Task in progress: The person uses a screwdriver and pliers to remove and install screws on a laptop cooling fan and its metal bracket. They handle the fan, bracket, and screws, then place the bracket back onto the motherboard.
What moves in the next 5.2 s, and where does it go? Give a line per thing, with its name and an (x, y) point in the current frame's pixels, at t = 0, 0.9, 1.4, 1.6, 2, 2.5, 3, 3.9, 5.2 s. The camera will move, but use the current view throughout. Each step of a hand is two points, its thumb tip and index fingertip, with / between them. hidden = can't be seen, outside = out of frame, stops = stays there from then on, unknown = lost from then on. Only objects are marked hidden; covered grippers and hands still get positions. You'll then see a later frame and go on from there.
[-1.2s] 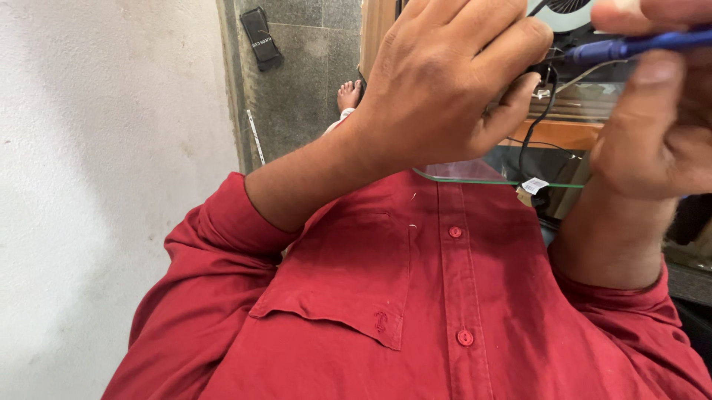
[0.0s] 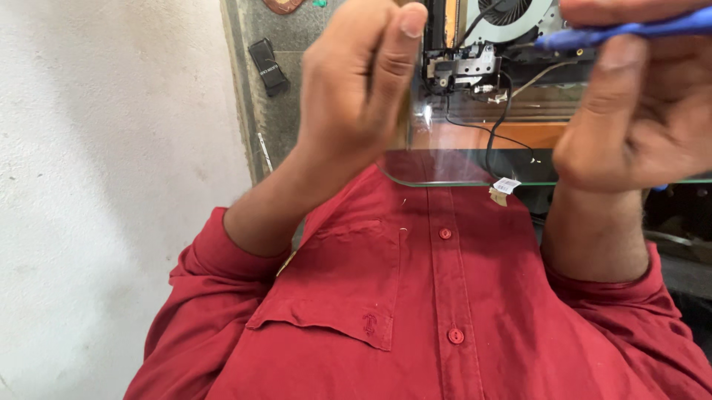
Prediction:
blue precision screwdriver: (617, 33) (571, 60) (573, 49) (620, 22) (677, 89) (554, 111) (575, 214) (544, 185) outside
tiny silver screw: hidden hidden hidden hidden hidden hidden (476, 145) (441, 141) hidden
left hand: (423, 23)/(415, 38) (499, 67)/(485, 44) (494, 57)/(479, 51) (495, 52)/(474, 53) (442, 70)/(443, 67) (396, 31)/(383, 30) (372, 14)/(356, 23) (348, 12)/(341, 13) outside
right hand: (632, 29)/(622, 11) (535, 68)/(607, 58) (606, 42)/(624, 14) (665, 36)/(640, 21) (643, 91)/outside (515, 90)/(595, 142) (523, 222)/(705, 334) (551, 230)/(661, 259) outside

